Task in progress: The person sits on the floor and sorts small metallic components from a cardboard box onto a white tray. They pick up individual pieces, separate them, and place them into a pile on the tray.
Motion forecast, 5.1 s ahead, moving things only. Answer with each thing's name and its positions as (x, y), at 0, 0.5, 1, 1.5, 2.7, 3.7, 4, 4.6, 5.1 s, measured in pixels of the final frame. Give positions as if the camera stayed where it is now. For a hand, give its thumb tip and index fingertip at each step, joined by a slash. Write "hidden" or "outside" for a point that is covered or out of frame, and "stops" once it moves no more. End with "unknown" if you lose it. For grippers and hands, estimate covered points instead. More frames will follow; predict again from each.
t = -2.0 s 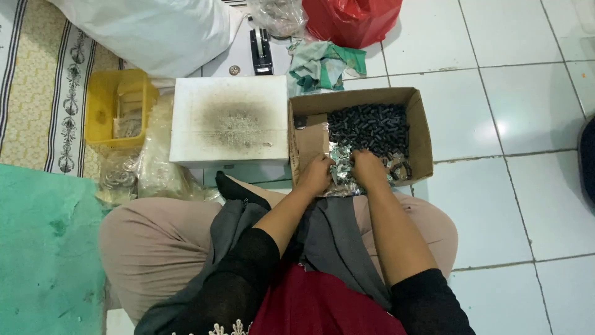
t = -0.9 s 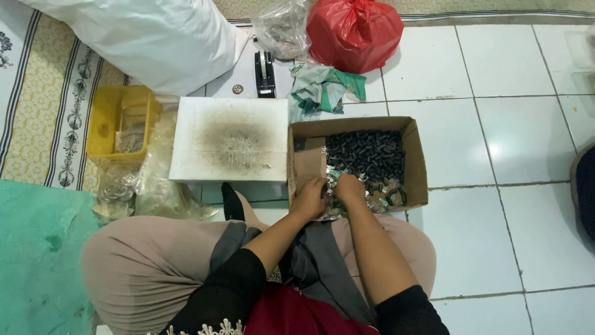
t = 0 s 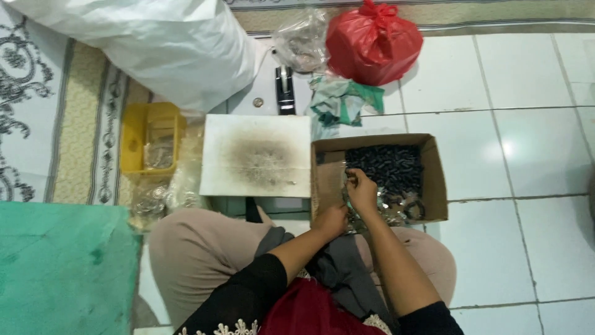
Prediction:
bunch of small silver-green metal pieces: hidden hidden (358, 200) (362, 199) (258, 161) (266, 161) stops
left hand: (345, 216)/(345, 215) (349, 208)/(353, 198) (351, 204)/(352, 203) (357, 200)/(360, 196) (254, 155)/(254, 148) (258, 152)/(262, 145) (254, 147)/(257, 138) (331, 211)/(337, 205) (352, 209)/(356, 203)
right hand: (349, 182)/(348, 171) (371, 198)/(368, 189) (362, 205)/(360, 201) (369, 201)/(366, 197) (256, 161)/(261, 155) (272, 160)/(274, 153) (287, 161)/(285, 152) (377, 212)/(374, 204) (364, 203)/(361, 194)

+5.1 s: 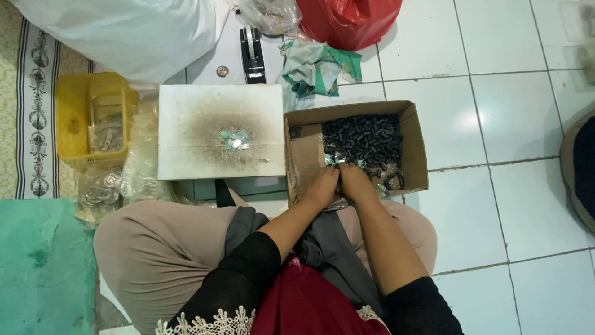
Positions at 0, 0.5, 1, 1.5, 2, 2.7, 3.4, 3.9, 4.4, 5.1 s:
bunch of small silver-green metal pieces: hidden (340, 180) (341, 179) (343, 179) (343, 175) (230, 141) (229, 131) (230, 135) hidden hidden
left hand: (333, 184)/(336, 178) (333, 187)/(335, 184) (335, 178)/(337, 176) (339, 183)/(339, 174) (339, 173)/(337, 166) (225, 142)/(224, 134) (222, 130)/(225, 126) (213, 129)/(215, 118) (274, 169)/(280, 160) (334, 194)/(333, 175)
right hand: (344, 177)/(342, 168) (349, 181)/(345, 179) (347, 183)/(344, 178) (348, 182)/(344, 174) (341, 175)/(344, 168) (229, 144)/(234, 136) (236, 134)/(233, 121) (243, 130)/(240, 118) (345, 173)/(342, 162) (347, 181)/(341, 175)

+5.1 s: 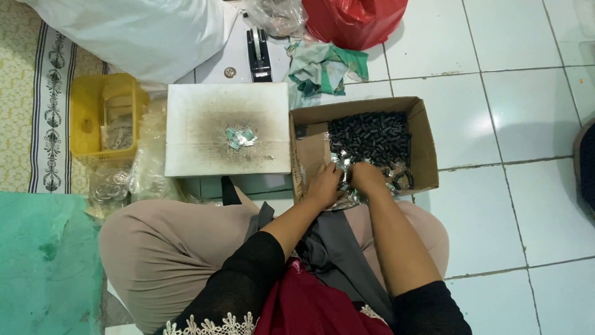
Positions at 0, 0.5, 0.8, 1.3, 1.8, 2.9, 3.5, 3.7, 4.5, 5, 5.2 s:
bunch of small silver-green metal pieces: hidden hidden hidden (341, 181) (344, 174) (338, 168) (245, 146) (242, 137) hidden hidden hidden
left hand: (341, 194)/(340, 175) (340, 187)/(339, 185) (340, 182)/(340, 177) (337, 183)/(339, 178) (340, 172)/(338, 167) (338, 168)/(334, 159) (242, 149)/(240, 138) (237, 141)/(239, 129) (269, 166)/(276, 154) (337, 194)/(337, 184) (334, 195)/(336, 177)
right hand: (354, 181)/(348, 175) (358, 177)/(355, 176) (366, 167)/(360, 156) (348, 186)/(347, 184) (348, 176)/(349, 171) (340, 170)/(344, 161) (245, 146)/(249, 136) (243, 138)/(245, 129) (333, 170)/(328, 163) (347, 181)/(342, 172) (345, 181)/(342, 170)

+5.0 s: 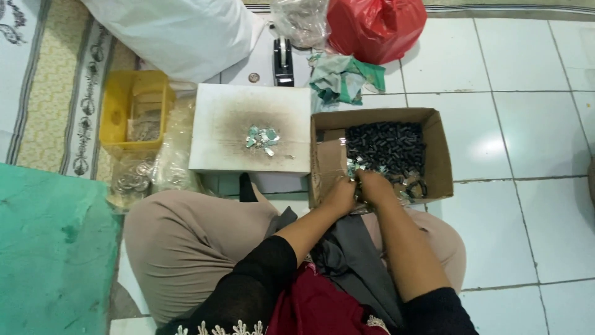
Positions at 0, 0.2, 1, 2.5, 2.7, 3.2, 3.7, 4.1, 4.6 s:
bunch of small silver-green metal pieces: hidden (355, 185) (356, 186) (281, 153) (263, 140) (255, 128) hidden hidden hidden
left hand: (353, 198)/(352, 189) (350, 198)/(352, 181) (349, 189)/(352, 189) (275, 158)/(275, 145) (261, 143)/(258, 132) (248, 133)/(249, 119) (240, 129)/(241, 112) (281, 150)/(291, 138) (355, 192)/(357, 188)
right hand: (364, 186)/(358, 177) (361, 185)/(358, 176) (362, 192)/(360, 190) (281, 155)/(284, 148) (265, 142)/(268, 135) (260, 129)/(262, 120) (279, 129)/(275, 113) (366, 173)/(360, 163) (373, 189)/(368, 184)

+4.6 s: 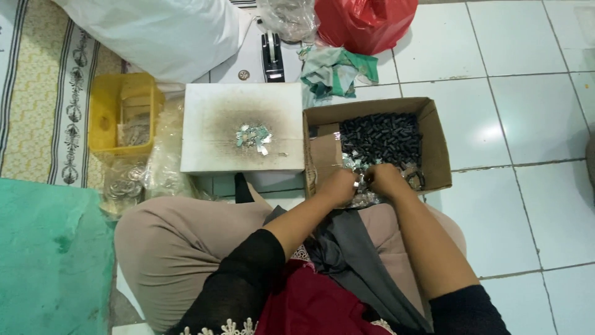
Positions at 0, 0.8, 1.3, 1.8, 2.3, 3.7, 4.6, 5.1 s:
bunch of small silver-green metal pieces: hidden (359, 184) (358, 180) (361, 178) (359, 176) (245, 136) hidden hidden
left hand: (353, 188)/(355, 184) (351, 189)/(351, 187) (355, 177)/(355, 173) (356, 178)/(357, 171) (352, 174)/(355, 168) (240, 139)/(239, 132) (239, 129)/(242, 117) (332, 177)/(339, 172)
right hand: (372, 184)/(366, 179) (367, 191)/(363, 187) (365, 182)/(363, 178) (362, 174)/(363, 171) (366, 172)/(363, 168) (246, 137)/(252, 130) (275, 124)/(272, 114) (367, 170)/(364, 164)

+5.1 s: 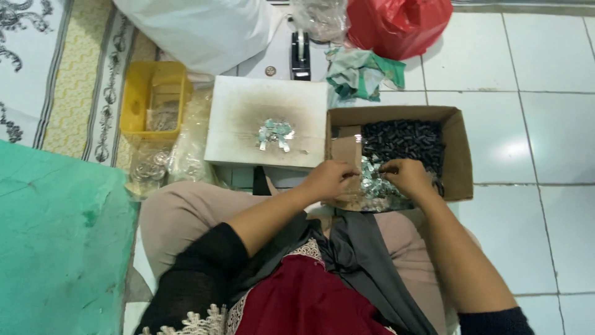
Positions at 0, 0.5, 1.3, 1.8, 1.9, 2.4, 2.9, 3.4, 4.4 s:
bunch of small silver-green metal pieces: hidden (377, 178) (376, 183) (377, 181) (376, 179) (378, 179) (378, 174) (369, 169) (262, 121)
left hand: (351, 178)/(357, 174) (372, 190)/(372, 174) (369, 191)/(371, 180) (376, 180)/(376, 175) (375, 177)/(375, 172) (374, 175)/(376, 169) (372, 174)/(375, 164) (363, 171)/(367, 159) (256, 127)/(256, 103)
right hand: (386, 174)/(383, 168) (387, 181)/(384, 172) (380, 189)/(381, 184) (382, 186)/(382, 177) (382, 182)/(380, 176) (384, 177)/(385, 171) (384, 174)/(385, 167) (372, 171)/(372, 165) (267, 123)/(271, 116)

